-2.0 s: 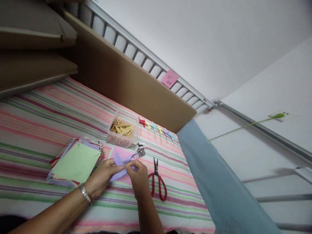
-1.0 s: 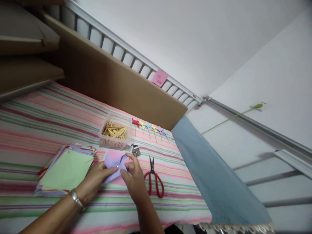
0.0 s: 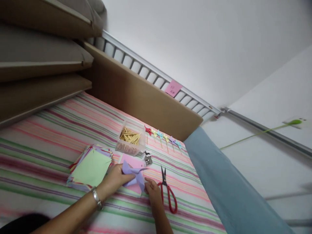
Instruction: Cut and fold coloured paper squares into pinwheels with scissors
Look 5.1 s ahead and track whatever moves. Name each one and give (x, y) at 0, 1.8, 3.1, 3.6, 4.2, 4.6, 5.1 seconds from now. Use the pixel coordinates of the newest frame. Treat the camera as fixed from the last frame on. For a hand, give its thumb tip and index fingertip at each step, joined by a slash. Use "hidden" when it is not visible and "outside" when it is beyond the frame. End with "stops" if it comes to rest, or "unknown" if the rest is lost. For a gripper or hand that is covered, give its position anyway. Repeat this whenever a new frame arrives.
purple paper pinwheel: (135, 175) (132, 172) (132, 178) (132, 177) (131, 177) (129, 175) (128, 173)
thin wooden stick: hidden (140, 138) (139, 173) (138, 173) (137, 172) (137, 171) hidden
right hand: (146, 183)/(144, 179) (142, 132)/(142, 134) (137, 174)/(135, 172) (137, 174)/(135, 173) (136, 174)/(135, 172) stops

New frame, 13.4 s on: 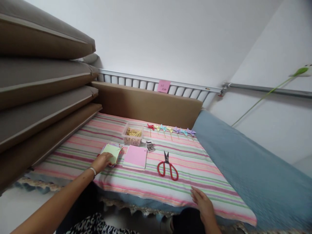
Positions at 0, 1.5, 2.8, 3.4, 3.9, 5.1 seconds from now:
light green paper square: (112, 153) (112, 153) (135, 149) (141, 151) (130, 146) (127, 148)
red-handled scissors: (167, 164) (167, 164) (167, 164) (167, 164) (167, 164) (171, 183)
left hand: (110, 161)/(114, 157) (106, 159)/(112, 157) (129, 151)/(135, 152) (134, 149)/(141, 150) (131, 146)/(135, 146) (128, 147)/(132, 146)
right hand: (193, 190)/(192, 188) (191, 189)/(190, 187) (158, 163)/(149, 164) (143, 153)/(146, 152) (161, 164)/(163, 161) (162, 179)/(161, 177)

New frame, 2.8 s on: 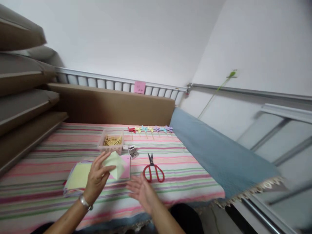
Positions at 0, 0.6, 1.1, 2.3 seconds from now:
light green paper square: (114, 165) (124, 164) (111, 162) (108, 164)
red-handled scissors: (153, 167) (153, 167) (152, 167) (158, 187)
left hand: (108, 169)/(115, 168) (114, 162)/(123, 161) (110, 159)/(115, 159) (106, 162)/(111, 159)
right hand: (143, 173)/(133, 176) (126, 164)/(129, 161) (146, 171)/(148, 167) (149, 188)/(148, 185)

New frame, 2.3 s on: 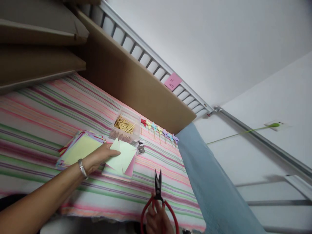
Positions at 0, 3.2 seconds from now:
light green paper square: (121, 155) (121, 164)
left hand: (122, 153)/(125, 149) (122, 162)/(124, 160)

